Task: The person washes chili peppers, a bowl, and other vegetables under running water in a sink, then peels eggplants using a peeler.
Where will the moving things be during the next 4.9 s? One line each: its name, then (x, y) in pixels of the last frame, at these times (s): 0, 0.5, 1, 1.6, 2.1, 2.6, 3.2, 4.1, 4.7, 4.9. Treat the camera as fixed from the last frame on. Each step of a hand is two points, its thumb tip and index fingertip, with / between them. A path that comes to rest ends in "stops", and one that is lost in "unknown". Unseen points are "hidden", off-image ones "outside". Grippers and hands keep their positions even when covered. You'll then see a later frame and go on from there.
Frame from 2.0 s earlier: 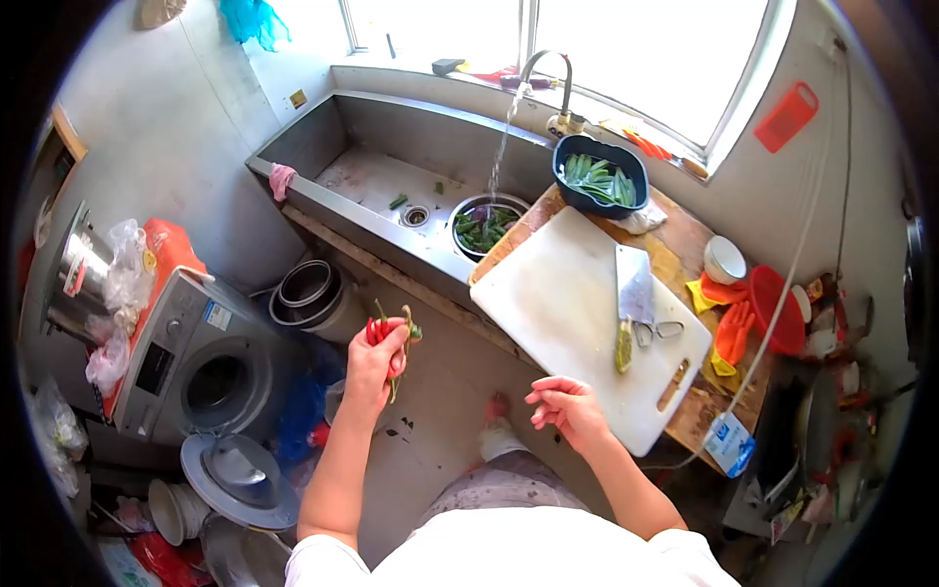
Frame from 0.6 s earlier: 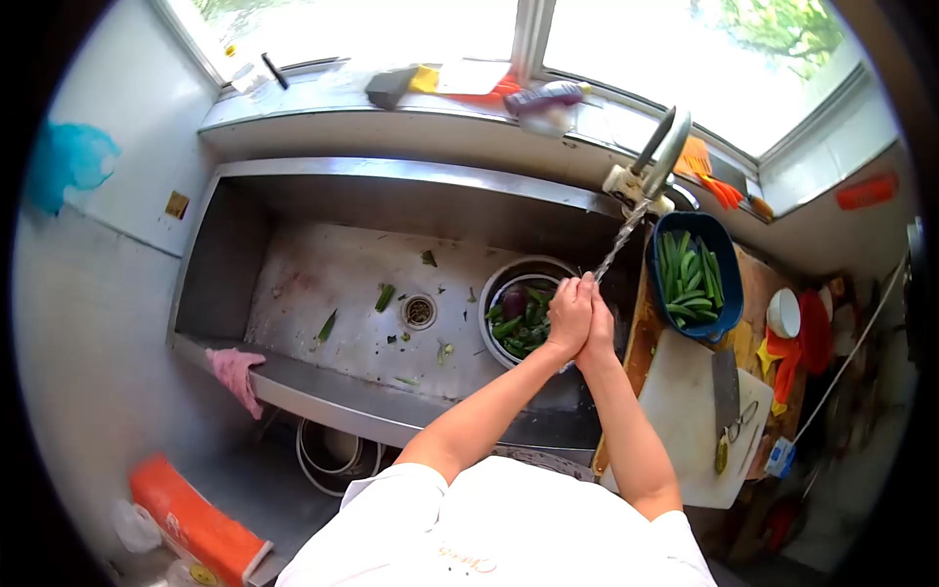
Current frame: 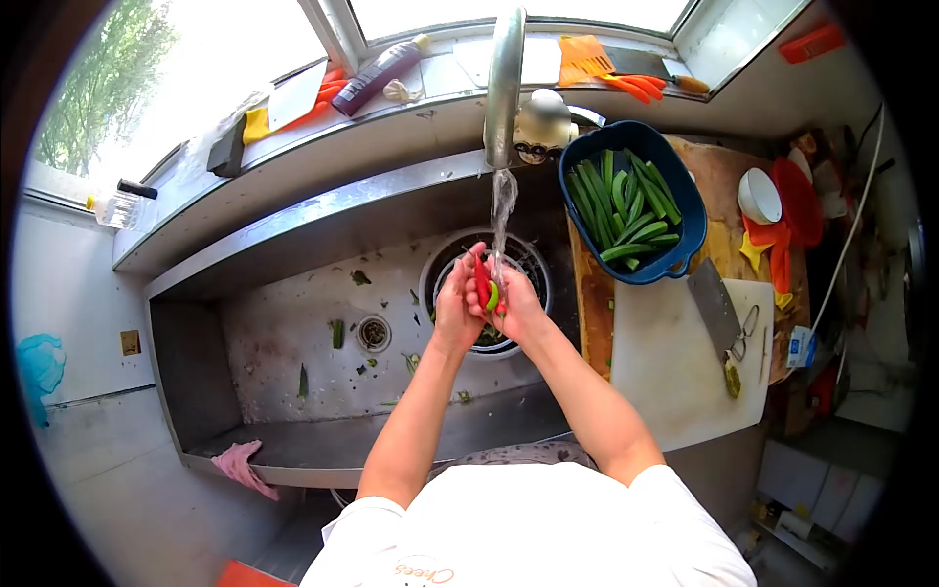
bunch of red and green chili peppers: (486, 288) (485, 270) (493, 301) (501, 290) (479, 290) (505, 327) (489, 313) (470, 312) (506, 315) (491, 280)
small white bowl: (759, 195) (759, 195) (759, 195) (759, 195) (759, 195) (759, 195) (759, 195) (707, 317) (697, 328) (697, 328)
left hand: (455, 261)/(481, 248) (482, 273)/(496, 288) (482, 272)/(495, 275) (512, 295)/(512, 305) (504, 289)/(502, 291) (522, 323)/(520, 327) (504, 283)/(510, 288) (470, 277)/(473, 286) (496, 278)/(502, 288) (468, 252)/(481, 259)
right hand: (487, 268)/(473, 264) (482, 282)/(476, 271) (495, 279)/(479, 266) (513, 280)/(505, 276) (512, 298)/(504, 300) (536, 342)/(528, 351) (755, 247)/(755, 237) (694, 361)/(703, 358) (506, 330)/(514, 312) (501, 293)/(510, 288)

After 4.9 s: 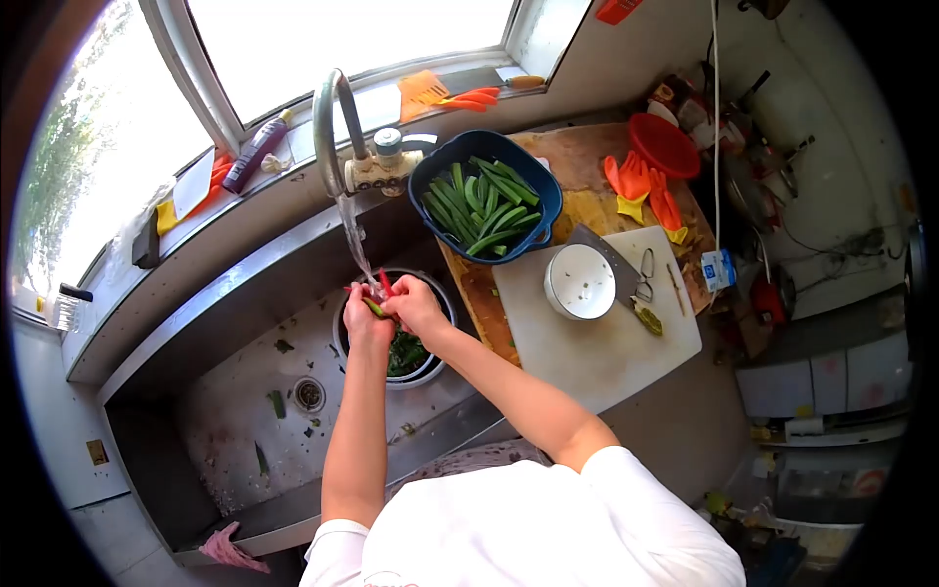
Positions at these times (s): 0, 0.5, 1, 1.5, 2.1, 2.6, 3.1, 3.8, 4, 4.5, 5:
bunch of red and green chili peppers: (376, 299) (360, 287) (378, 304) (378, 284) (388, 327) (321, 341) (341, 317) (369, 284) (370, 298) (373, 328) (372, 319)
small white bowl: (580, 282) (580, 282) (580, 282) (580, 282) (452, 325) (359, 311) (384, 347) (388, 280) (366, 284) (387, 266) (467, 241)
left hand: (353, 283)/(364, 285) (357, 288)/(363, 298) (370, 302)/(373, 313) (390, 269)/(394, 278) (391, 304)/(399, 321) (336, 333)/(329, 349) (389, 309)/(373, 299) (370, 288)/(370, 283) (392, 273)/(388, 268) (374, 329)/(368, 336) (381, 302)/(381, 304)
right hand: (383, 305)/(391, 300) (366, 281)/(369, 279) (397, 289)/(395, 293) (629, 279)/(622, 267) (488, 321)/(483, 309) (396, 313)/(396, 312) (410, 320)/(409, 317) (424, 269)/(420, 245) (403, 287)/(390, 274) (424, 268)/(420, 237) (520, 264)/(512, 224)

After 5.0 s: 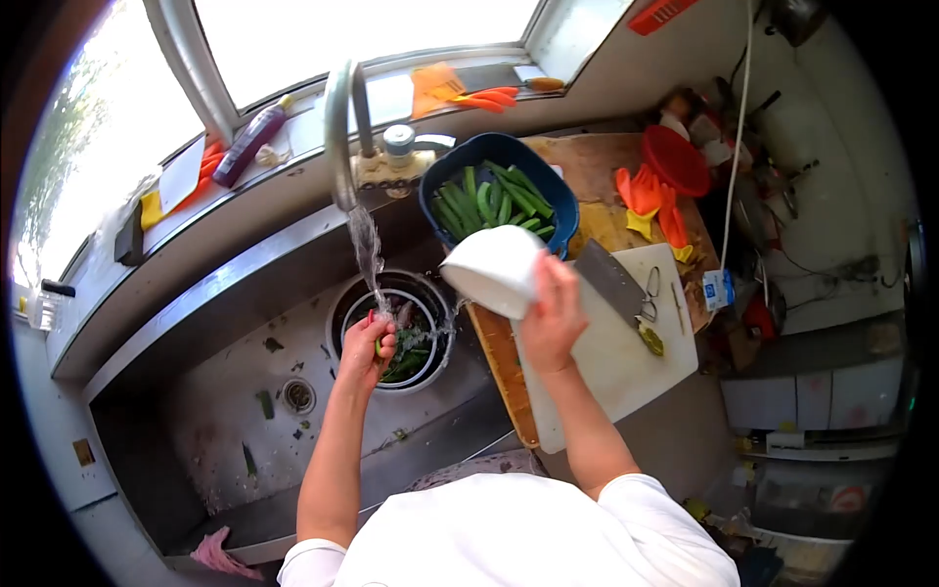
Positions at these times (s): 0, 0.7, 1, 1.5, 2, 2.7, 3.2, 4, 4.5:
bunch of red and green chili peppers: (376, 335) (407, 312) (408, 316) (401, 322) (403, 347) (408, 350) (389, 329) (392, 307) (464, 307)
small white bowl: (494, 270) (606, 217) (601, 204) stops
left hand: (385, 317)/(385, 318) (400, 291)/(413, 300) (393, 291)/(408, 293) (394, 311)/(407, 307) (401, 356)/(409, 350) (401, 363)/(404, 372) (406, 346)/(403, 348) (377, 313)/(380, 317) (348, 369)/(349, 370)
right hand: (544, 293)/(542, 253) (651, 198)/(644, 208) (594, 211)/(607, 204) (559, 247)/(560, 236) (414, 329)/(411, 326) (412, 339)/(413, 338) (388, 344)/(388, 339) (384, 315)/(391, 313) (468, 310)/(459, 306)

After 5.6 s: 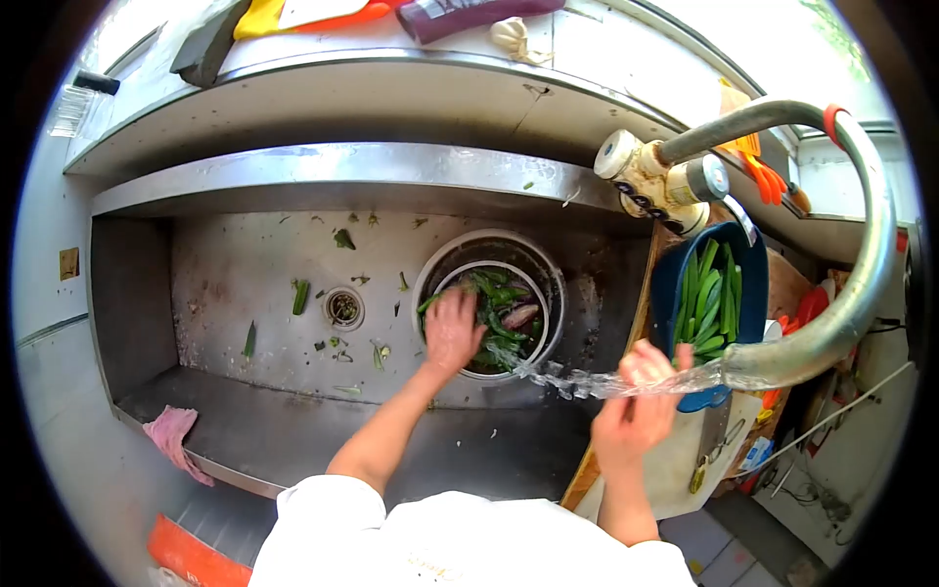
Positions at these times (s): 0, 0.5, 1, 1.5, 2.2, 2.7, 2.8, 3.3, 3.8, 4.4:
steel colander of vegetables: (490, 318) (490, 318) (490, 318) (486, 317) (488, 312) (492, 338) (495, 342) (512, 372) (508, 379) (528, 368)
light purple eggplant: hidden (517, 282) (517, 282) (517, 282) (517, 273) (523, 294) (525, 299) (544, 326) (546, 336) (595, 337)
left hand: (482, 327)/(472, 292) (479, 335)/(480, 299) (415, 379)/(414, 368) (485, 321)/(477, 292) (498, 304)/(490, 260) (496, 323)/(494, 285) (498, 327)/(496, 290) (519, 360)/(514, 316) (515, 366)/(513, 322) (447, 287)/(455, 278)
right hand: (616, 362)/(618, 351) (490, 324)/(495, 282) (497, 331)/(488, 307) (534, 322)/(551, 295) (524, 348)/(525, 328) (527, 367)/(532, 344) (529, 372)/(535, 346) (547, 406)/(553, 379) (548, 420)/(554, 397) (554, 423)/(568, 393)

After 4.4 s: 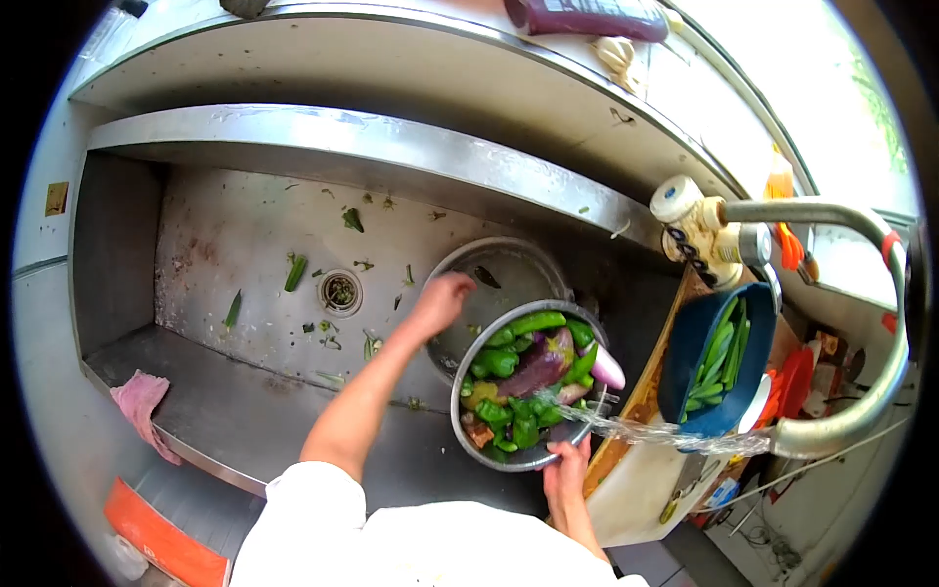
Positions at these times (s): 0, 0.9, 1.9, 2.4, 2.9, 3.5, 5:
steel colander of vegetables: (530, 386) (513, 402) (564, 441) (515, 395) (518, 368) (492, 343) (501, 323)
light purple eggplant: (606, 367) (587, 374) (646, 424) (579, 348) (542, 389) (555, 391) (515, 374)
left hand: (462, 291)/(472, 283) (454, 334)/(453, 325) (523, 451)/(542, 411) (456, 460)/(464, 425) (461, 439)/(466, 396) (448, 395)/(448, 363) (536, 371)/(531, 366)
right hand: (554, 446)/(570, 418) (557, 468)/(570, 442) (607, 518)/(628, 488) (615, 449)/(659, 422) (546, 435)/(570, 410) (554, 407)/(570, 386) (653, 421)/(668, 409)

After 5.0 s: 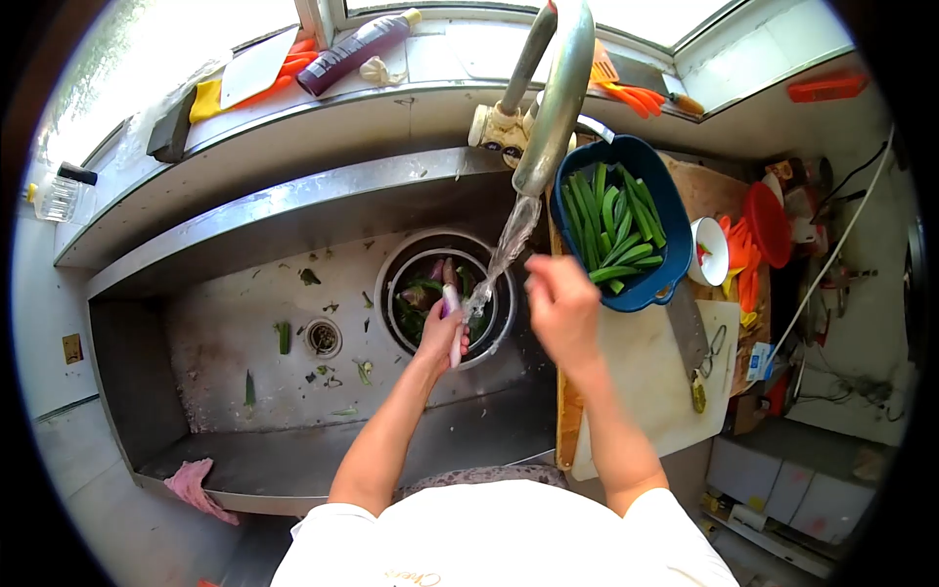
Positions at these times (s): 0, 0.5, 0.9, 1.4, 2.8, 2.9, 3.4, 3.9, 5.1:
light purple eggplant: (453, 323) (453, 328) (439, 364) (455, 398) (709, 385) (727, 377) (702, 358) (540, 475) (564, 524)
cleaver with yellow-green handle: (688, 338) (688, 338) (688, 338) (688, 338) (734, 433) (730, 439) (688, 431) (731, 385) (686, 342)
metal peeler: (713, 351) (713, 351) (713, 351) (713, 351) (713, 351) (713, 351) (704, 338) (552, 444) (570, 490)
white cutting board: (656, 379) (656, 379) (656, 379) (656, 379) (656, 379) (656, 379) (656, 379) (650, 371) (685, 393)
faucet lever handle: (596, 126) (576, 141) (553, 139) stops
left hand: (464, 310)/(462, 310) (456, 298)/(466, 282) (446, 357)/(440, 316) (446, 394)/(426, 376) (702, 390)/(709, 380) (721, 375)/(729, 370) (694, 371)/(700, 355) (551, 474)/(548, 467) (578, 514)/(574, 512)
right hand: (539, 283)/(538, 265) (561, 157)/(559, 125) (641, 349)/(638, 335) (719, 369)/(723, 364) (724, 461)/(718, 466) (722, 465)/(717, 467) (689, 460)/(685, 457) (731, 407)/(727, 405) (707, 374)/(703, 369)

